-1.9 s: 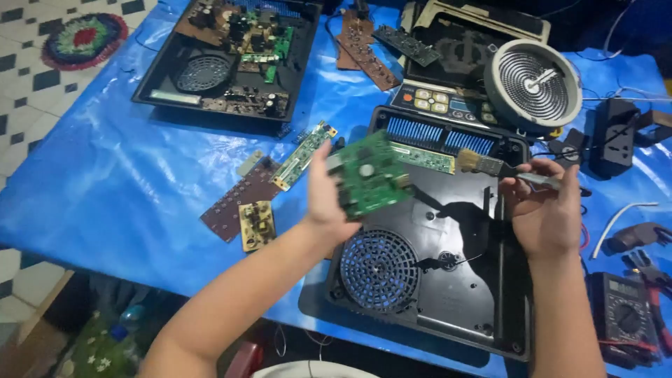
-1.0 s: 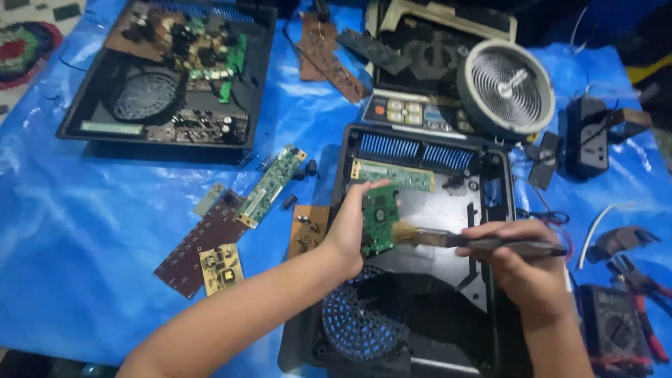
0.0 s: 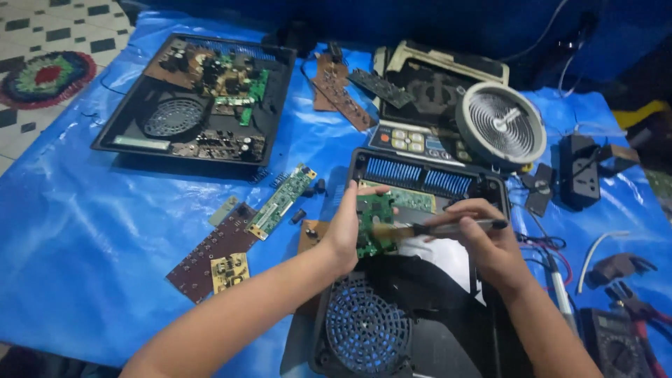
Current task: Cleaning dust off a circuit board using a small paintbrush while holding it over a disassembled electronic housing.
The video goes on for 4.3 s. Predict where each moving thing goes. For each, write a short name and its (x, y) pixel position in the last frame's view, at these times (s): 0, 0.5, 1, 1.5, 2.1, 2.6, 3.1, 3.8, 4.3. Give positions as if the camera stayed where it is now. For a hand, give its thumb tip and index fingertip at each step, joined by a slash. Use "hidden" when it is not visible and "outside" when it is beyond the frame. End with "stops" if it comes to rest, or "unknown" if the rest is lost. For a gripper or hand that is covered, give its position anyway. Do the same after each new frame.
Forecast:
small paintbrush: (439, 228) (435, 251) (439, 243) (444, 244) (440, 247) (429, 251) (439, 231) (432, 244) (430, 268)
left hand: (351, 183)/(388, 190) (352, 180)/(388, 193) (354, 186)/(385, 199) (363, 183)/(396, 200) (367, 185)/(403, 200) stops
right hand: (461, 221)/(443, 213) (448, 252)/(436, 250) (461, 232)/(445, 244) (468, 226)/(453, 241) (482, 233)/(461, 252) (446, 265)/(436, 263) (468, 249)/(446, 249) (453, 261)/(430, 262) (453, 267)/(429, 275)

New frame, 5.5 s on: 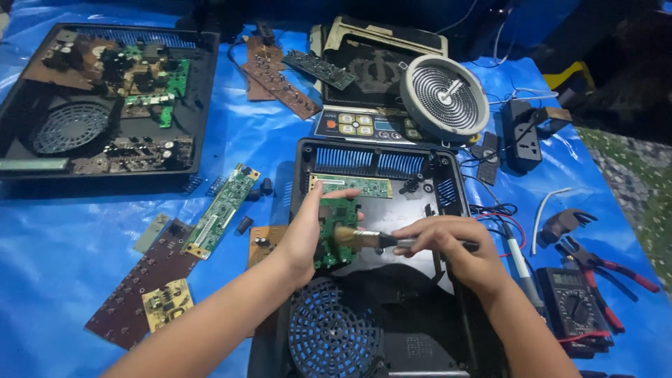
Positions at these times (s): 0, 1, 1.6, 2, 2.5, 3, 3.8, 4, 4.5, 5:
green rectangular circuit board: (336, 231) (332, 226) (329, 222) (328, 222) (328, 222) (327, 220) (328, 221) (328, 222) (327, 220) (331, 226)
small paintbrush: (404, 243) (412, 235) (418, 243) (406, 244) (394, 257) (411, 235) (379, 258) (402, 240) (412, 236) (406, 221)
left hand: (317, 183)/(359, 194) (311, 180)/(352, 188) (300, 180)/(344, 182) (295, 180)/(342, 183) (298, 179)/(345, 182) (295, 180)/(342, 180) (301, 178)/(341, 183) (302, 178)/(343, 181) (299, 177)/(342, 180) (308, 180)/(349, 186)
right hand: (433, 228)/(413, 255) (436, 220)/(417, 230) (455, 216)/(432, 229) (435, 226)/(414, 241) (419, 251)/(403, 263) (448, 216)/(423, 227) (419, 248)/(392, 262) (440, 222)/(411, 240) (443, 209)/(420, 230) (441, 217)/(417, 236)

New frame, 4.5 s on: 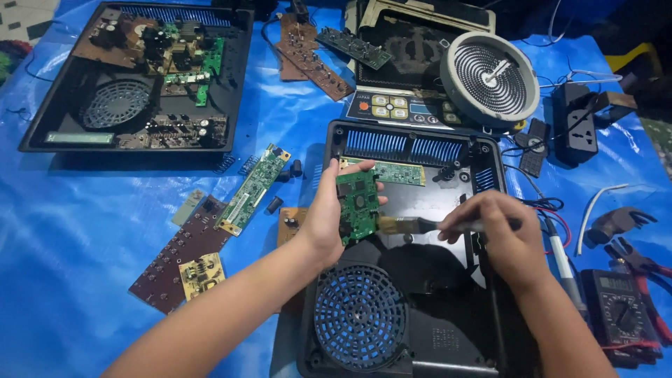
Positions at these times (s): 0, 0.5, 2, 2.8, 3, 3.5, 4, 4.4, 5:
green rectangular circuit board: (358, 205) (362, 211) (369, 218) (368, 215) (368, 216) (366, 212) stops
small paintbrush: (447, 226) (443, 209) (434, 215) (447, 203) (438, 218) (424, 251) (431, 239) (435, 251) (444, 250)
left hand: (332, 159)/(375, 164) (341, 163)/(382, 170) (349, 170)/(382, 190) (354, 165)/(390, 187) (345, 164)/(365, 182) (341, 164)/(384, 184) stops
right hand: (484, 199)/(456, 220) (482, 207)/(452, 226) (479, 220)/(442, 211) (487, 209)/(451, 197) (479, 230)/(440, 218) (465, 260)/(428, 271) (466, 245)/(437, 266) (453, 244)/(439, 274) (463, 240)/(442, 268)

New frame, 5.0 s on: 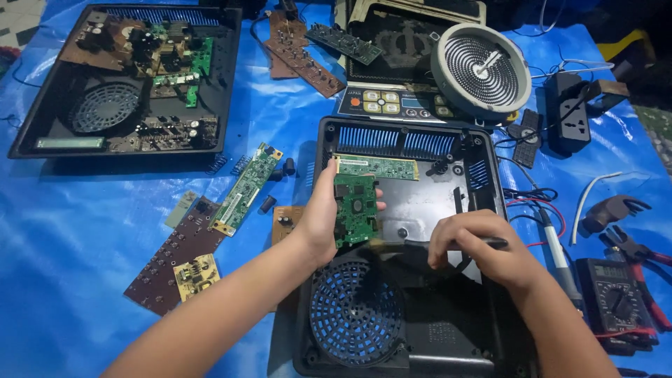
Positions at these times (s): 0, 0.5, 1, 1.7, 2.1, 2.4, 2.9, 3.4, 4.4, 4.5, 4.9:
small paintbrush: (435, 245) (428, 234) (439, 241) (432, 230) (427, 250) (428, 253) (430, 237) (436, 224) (426, 246) (425, 250) (435, 253)
right hand: (454, 234)/(434, 263) (456, 223)/(431, 252) (468, 229)/(438, 253) (469, 228)/(436, 253) (458, 241)/(431, 269) (451, 247)/(433, 278) (457, 249)/(432, 272) (483, 224)/(439, 250) (450, 258)/(430, 277) (444, 266)/(425, 280) (464, 245)/(437, 260)

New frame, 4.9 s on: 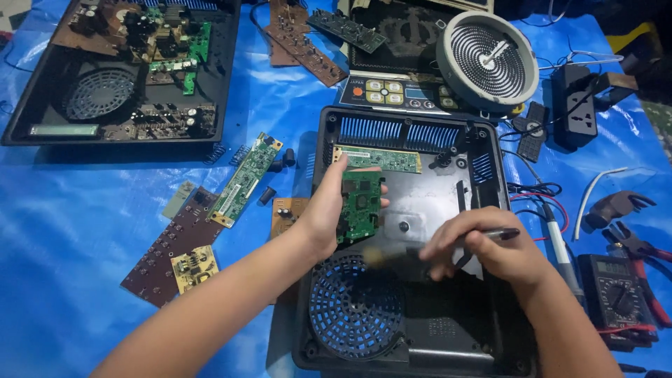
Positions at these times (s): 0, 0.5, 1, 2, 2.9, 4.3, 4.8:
green rectangular circuit board: (360, 206) (363, 209) (367, 210) (370, 213) (362, 204) (354, 197) (375, 205)
small paintbrush: (439, 247) (424, 226) (440, 234) (454, 196) (456, 190) (438, 244) (454, 209)
left hand: (346, 156)/(382, 172) (348, 156)/(385, 174) (355, 158)/(395, 177) (353, 156)/(395, 180) (347, 159)/(387, 171) (324, 147)/(370, 141) (350, 158)/(380, 152)
right hand: (470, 239)/(441, 254) (457, 243)/(433, 260) (490, 235)/(454, 262) (512, 198)/(468, 201) (490, 191)/(458, 177) (464, 236)/(436, 264) (414, 250)/(424, 214)

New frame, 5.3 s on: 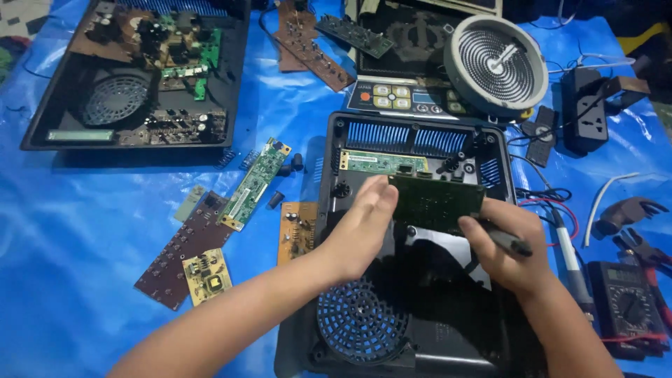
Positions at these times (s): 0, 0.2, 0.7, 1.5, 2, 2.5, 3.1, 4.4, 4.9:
green rectangular circuit board: (436, 205) (431, 217) (401, 204) (378, 203) (372, 203) (365, 205) (374, 212) stops
small paintbrush: (478, 220) (480, 224) (480, 194) (472, 199) (440, 211) (439, 215) (445, 219) (444, 223) (442, 214)
left hand: (386, 186)/(393, 178) (406, 196)/(430, 168) (386, 171)/(402, 148) (344, 156)/(389, 145) (347, 163)/(384, 158) (342, 156)/(386, 166) (359, 166)/(401, 184) (353, 164)/(397, 181) (352, 161)/(397, 170)
right hand: (464, 220)/(457, 217) (464, 224)/(449, 228) (484, 207)/(490, 191) (522, 213)/(504, 198) (468, 235)/(439, 232) (465, 227)/(438, 216) (480, 232)/(458, 231) (478, 230)/(448, 233) (472, 236)/(444, 235)

